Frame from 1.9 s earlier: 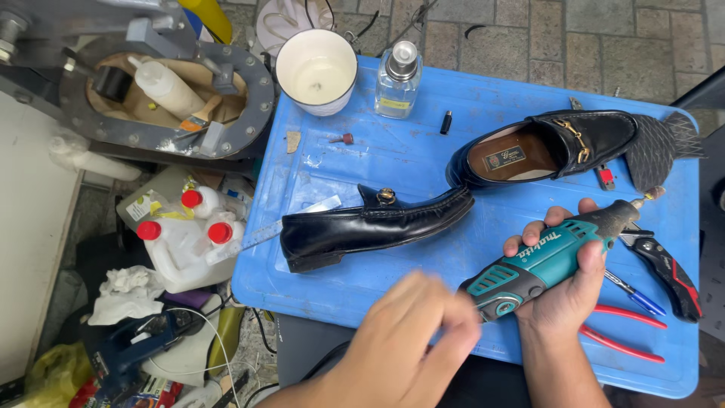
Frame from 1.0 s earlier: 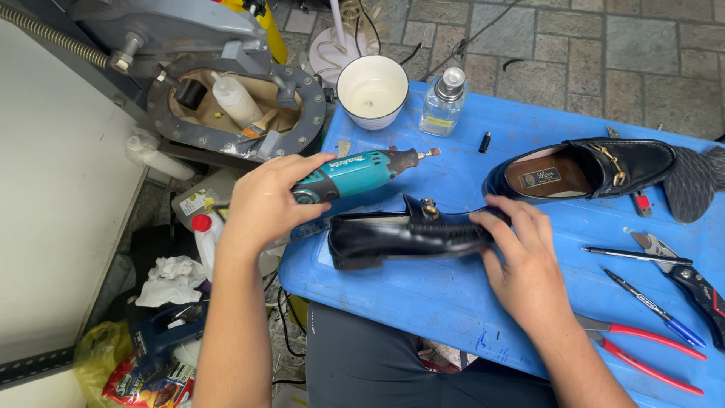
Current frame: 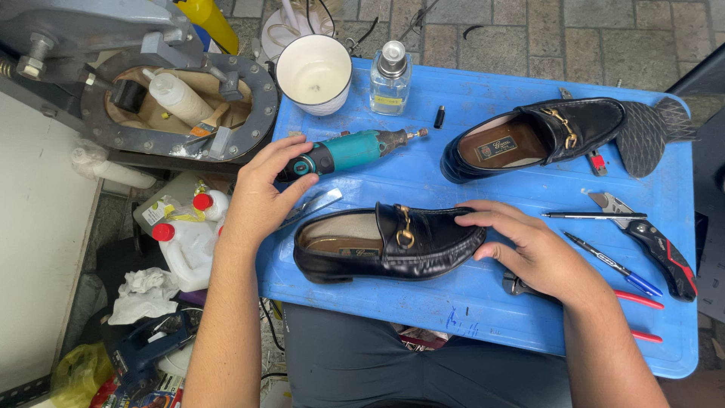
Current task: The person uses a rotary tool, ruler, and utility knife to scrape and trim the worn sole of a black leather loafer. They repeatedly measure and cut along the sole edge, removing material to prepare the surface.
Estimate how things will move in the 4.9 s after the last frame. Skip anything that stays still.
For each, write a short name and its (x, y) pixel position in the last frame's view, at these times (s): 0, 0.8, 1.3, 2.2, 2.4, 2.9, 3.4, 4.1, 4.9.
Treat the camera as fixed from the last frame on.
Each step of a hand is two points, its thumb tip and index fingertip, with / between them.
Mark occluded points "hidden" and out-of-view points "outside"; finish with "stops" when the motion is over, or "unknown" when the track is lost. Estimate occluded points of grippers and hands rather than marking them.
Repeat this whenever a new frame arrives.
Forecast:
black loafer with pale sole: (390, 244) (405, 238) (407, 248) (407, 248) (412, 249) (381, 240) (402, 254) (394, 231) (524, 129)
black loafer with worn brown sole: (532, 139) (532, 139) (532, 139) (532, 139) (532, 139) (532, 139) (532, 139) (544, 126) (704, 160)
red-handled end nippers: (572, 304) (572, 304) (572, 304) (572, 304) (580, 302) (614, 246) (611, 244) (619, 251) (619, 251)
left hand: (315, 180)/(308, 144) (320, 222)/(303, 215) (474, 362)/(488, 341) (479, 343)/(511, 324) (402, 297)/(407, 215) (364, 222)/(373, 208) (391, 279)/(375, 224) (388, 260)/(359, 204) (522, 166)/(536, 151)
right hand: (474, 256)/(461, 220) (484, 248)/(477, 211) (490, 333)/(484, 297) (525, 322)/(537, 303) (542, 314)/(552, 281) (591, 252)/(611, 236) (573, 224)/(598, 197) (551, 160)/(561, 156) (708, 187)/(644, 143)

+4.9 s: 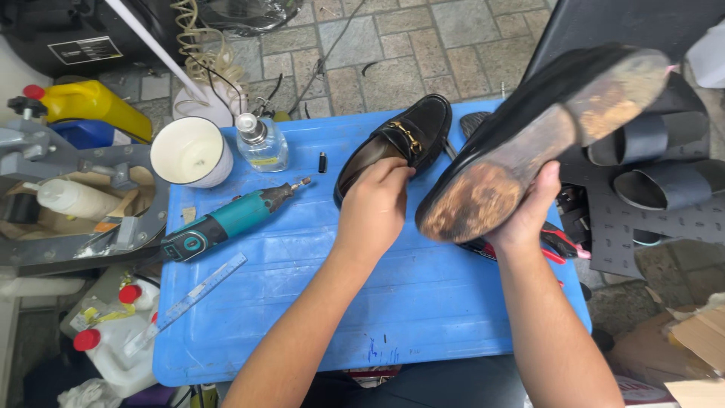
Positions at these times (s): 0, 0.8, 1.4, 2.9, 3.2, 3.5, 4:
black loafer with worn brown sole: (542, 145) (343, 253) (342, 278) (252, 284) (238, 283) stops
slim grey and red utility knife: (450, 150) (450, 150) (450, 150) (450, 150) (467, 162) (519, 144) (382, 276)
left hand: (403, 181)/(411, 164) (381, 310)/(336, 262) (402, 386)/(353, 315) (292, 315)/(265, 255) (304, 308)/(267, 249) stops
right hand: (561, 165)/(511, 134) (406, 294)/(381, 208) (409, 289)/(376, 236) (480, 171)/(490, 157) (496, 170)/(503, 149) (554, 156)/(553, 143) (443, 249)/(447, 241)

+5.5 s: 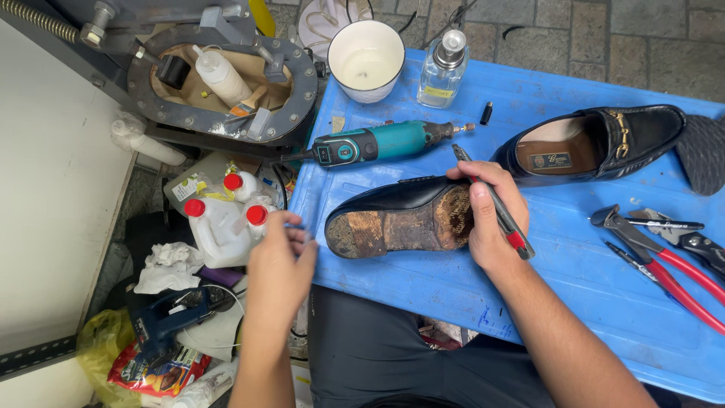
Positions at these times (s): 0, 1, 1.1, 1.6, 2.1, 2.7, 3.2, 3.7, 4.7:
black loafer with worn brown sole: (408, 218) (419, 212) stops
thin steel ruler: (304, 236) (431, 220) stops
slim grey and red utility knife: (494, 204) (495, 200) (493, 200) (490, 198) (492, 198) (491, 274) (503, 274) (475, 262) (462, 265)
left hand: (309, 239)/(293, 219) (430, 241)/(428, 203) (427, 241)/(433, 196) (433, 257)/(432, 197) (437, 256)/(426, 198) (436, 257)/(427, 197) (437, 258)/(429, 199) (433, 257)/(428, 198) (429, 254)/(427, 198)
right hand: (476, 185)/(462, 166) (476, 184)/(464, 164) (475, 183)/(462, 165) (472, 180)/(462, 162) (473, 179)/(465, 158) (460, 244)/(473, 232) (468, 243)/(480, 232) (445, 232)/(456, 222) (434, 235)/(444, 224)

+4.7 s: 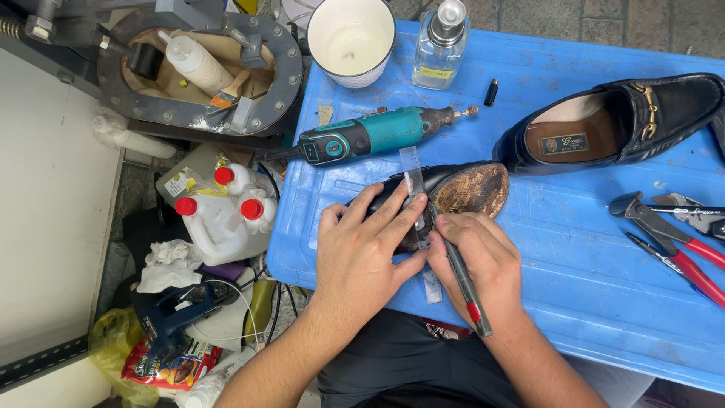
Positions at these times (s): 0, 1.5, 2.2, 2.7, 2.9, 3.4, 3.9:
slim grey and red utility knife: (460, 271) (462, 287) (465, 293) (468, 299) (467, 299) (469, 302) (469, 307)
right hand: (430, 236)/(440, 225) (431, 252)/(442, 244) (433, 256)/(442, 251) (435, 262)/(445, 255) (436, 265)/(444, 258) (437, 267)/(446, 259) (437, 273)/(446, 265)

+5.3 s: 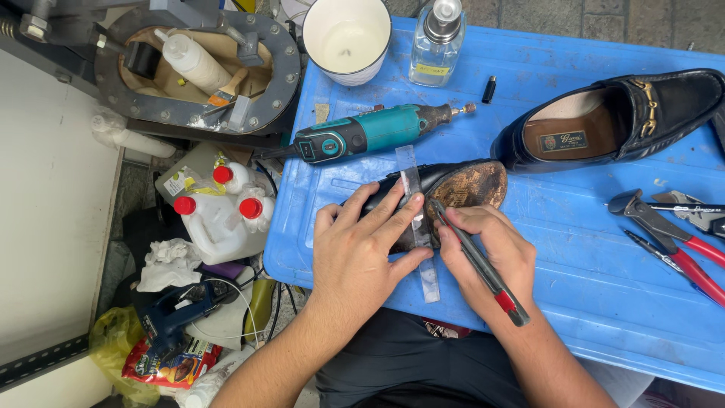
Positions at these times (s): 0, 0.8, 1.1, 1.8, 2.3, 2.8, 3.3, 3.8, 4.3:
thin steel ruler: (418, 223) (362, 247) (320, 186) (319, 215) stops
slim grey and red utility knife: (479, 263) (502, 254) (492, 260) (486, 265) (474, 269) (465, 275) (468, 280) (470, 282) (470, 287)
left hand: (427, 256)/(418, 196) (347, 221)/(337, 186) (307, 205)/(313, 200) (413, 264)/(405, 191) (414, 256)/(408, 194) stops
right hand: (442, 228)/(454, 218) (470, 226)/(472, 205) (459, 231)/(463, 211) (450, 232)/(455, 215) (438, 234)/(447, 218) (435, 239)/(441, 225) (437, 243)/(443, 235) (438, 248)/(445, 240) (438, 253)/(446, 247)

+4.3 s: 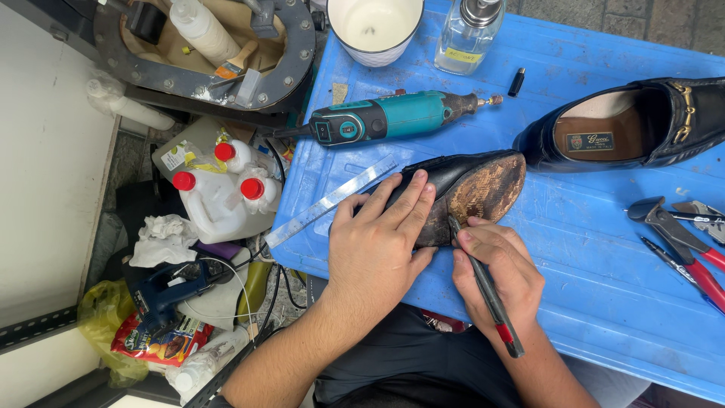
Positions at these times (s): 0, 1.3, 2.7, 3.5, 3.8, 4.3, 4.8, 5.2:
slim grey and red utility knife: (485, 287) (483, 299) (482, 307) (490, 318) (523, 311) (503, 262) (499, 262) (490, 270)
right hand: (453, 249)/(463, 244) (449, 260)/(458, 251) (450, 268)/(456, 260) (453, 279)/(460, 276) (489, 277)/(501, 261) (464, 224)/(473, 211) (460, 223)/(473, 213) (453, 230)/(467, 225)

